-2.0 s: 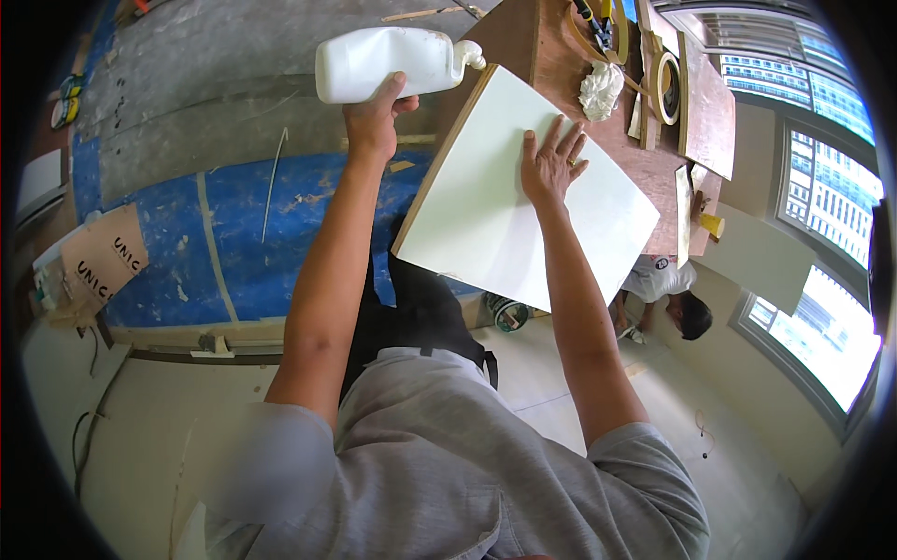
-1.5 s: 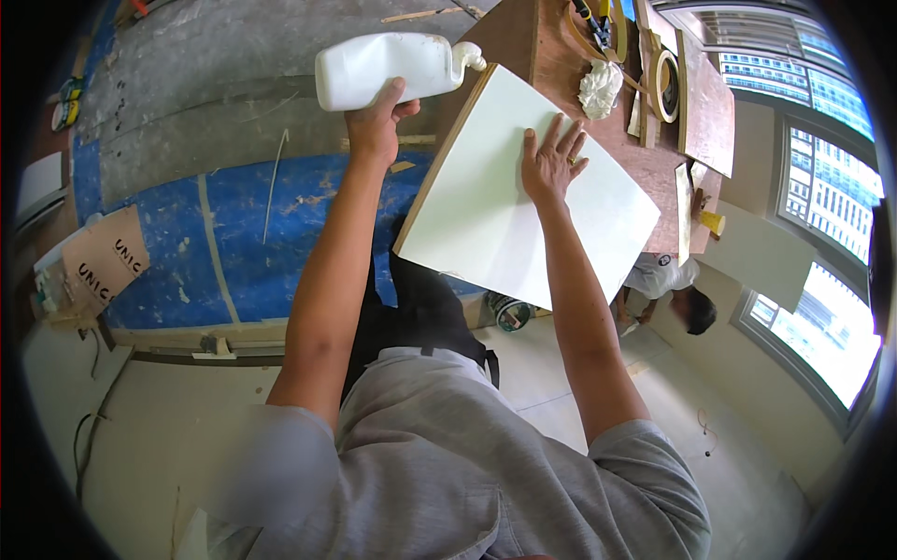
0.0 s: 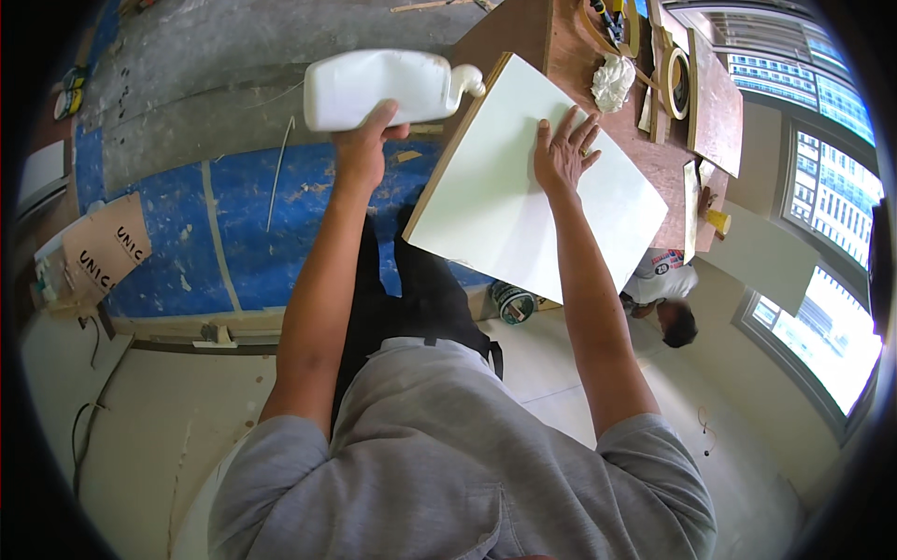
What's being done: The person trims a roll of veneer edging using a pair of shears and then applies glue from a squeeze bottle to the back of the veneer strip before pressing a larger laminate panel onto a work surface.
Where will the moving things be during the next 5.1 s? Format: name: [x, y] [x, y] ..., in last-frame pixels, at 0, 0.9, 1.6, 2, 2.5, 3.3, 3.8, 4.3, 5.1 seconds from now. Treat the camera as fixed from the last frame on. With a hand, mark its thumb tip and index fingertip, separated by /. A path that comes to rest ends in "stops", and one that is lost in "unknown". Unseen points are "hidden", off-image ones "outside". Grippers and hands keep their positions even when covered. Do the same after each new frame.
white plastic glue bottle: [384, 88] [372, 104] [382, 81] [373, 96] [374, 96] [393, 70] [391, 72] [385, 84] [376, 105]
left hand: [394, 103]/[382, 86] [384, 116]/[373, 99] [392, 95]/[381, 77] [382, 108]/[372, 92] [385, 108]/[374, 91] [403, 80]/[392, 65] [402, 84]/[390, 67] [394, 94]/[385, 80] [385, 120]/[375, 105]

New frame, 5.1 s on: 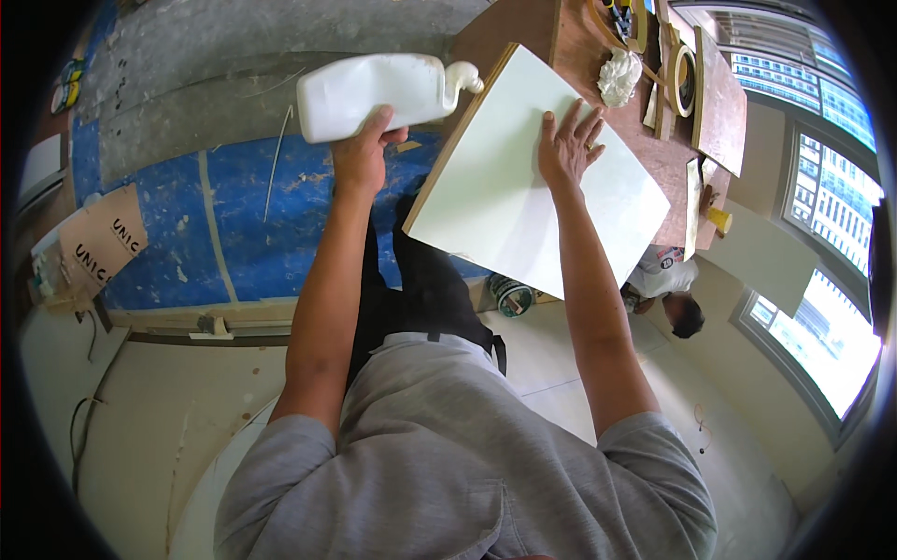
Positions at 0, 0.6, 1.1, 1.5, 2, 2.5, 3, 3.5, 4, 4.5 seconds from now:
white plastic glue bottle: [378, 94] [394, 75] [401, 61] [398, 62] [387, 78] [371, 105] [368, 108] [364, 107] [377, 92] [372, 101]
left hand: [388, 109]/[377, 93] [405, 87]/[394, 71] [411, 74]/[400, 59] [408, 75]/[396, 58] [397, 90]/[387, 76] [381, 117]/[369, 100] [377, 120]/[365, 104] [373, 119]/[366, 104] [388, 107]/[375, 90] [382, 116]/[370, 96]

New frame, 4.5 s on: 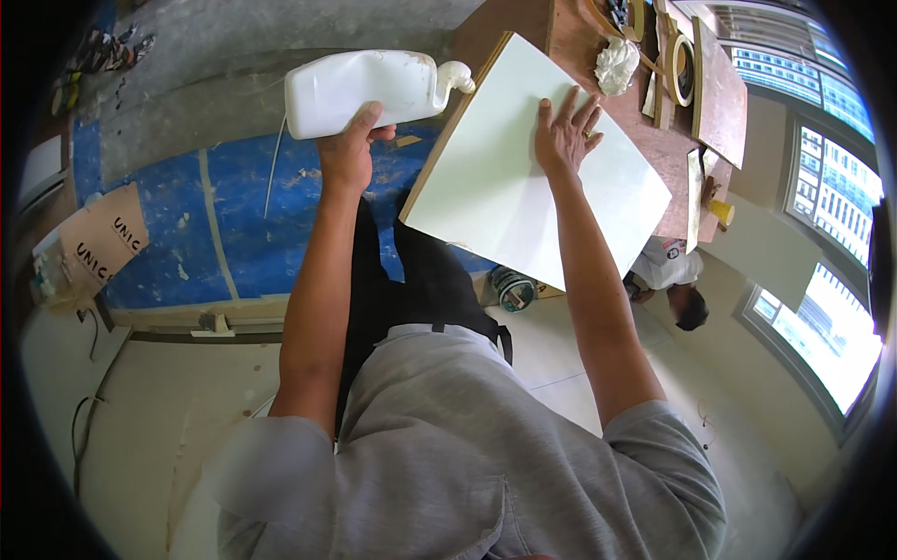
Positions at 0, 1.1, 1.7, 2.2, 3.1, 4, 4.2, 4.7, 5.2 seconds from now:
white plastic glue bottle: [367, 91] [399, 45] [380, 69] [378, 72] [370, 83] [343, 138] [349, 123] [352, 114] [354, 117]
left hand: [377, 105]/[365, 87] [410, 56]/[399, 43] [389, 81]/[377, 66] [390, 84]/[381, 69] [381, 95]/[371, 79] [353, 148]/[345, 133] [357, 134]/[347, 118] [360, 125]/[351, 110] [363, 130]/[354, 113]

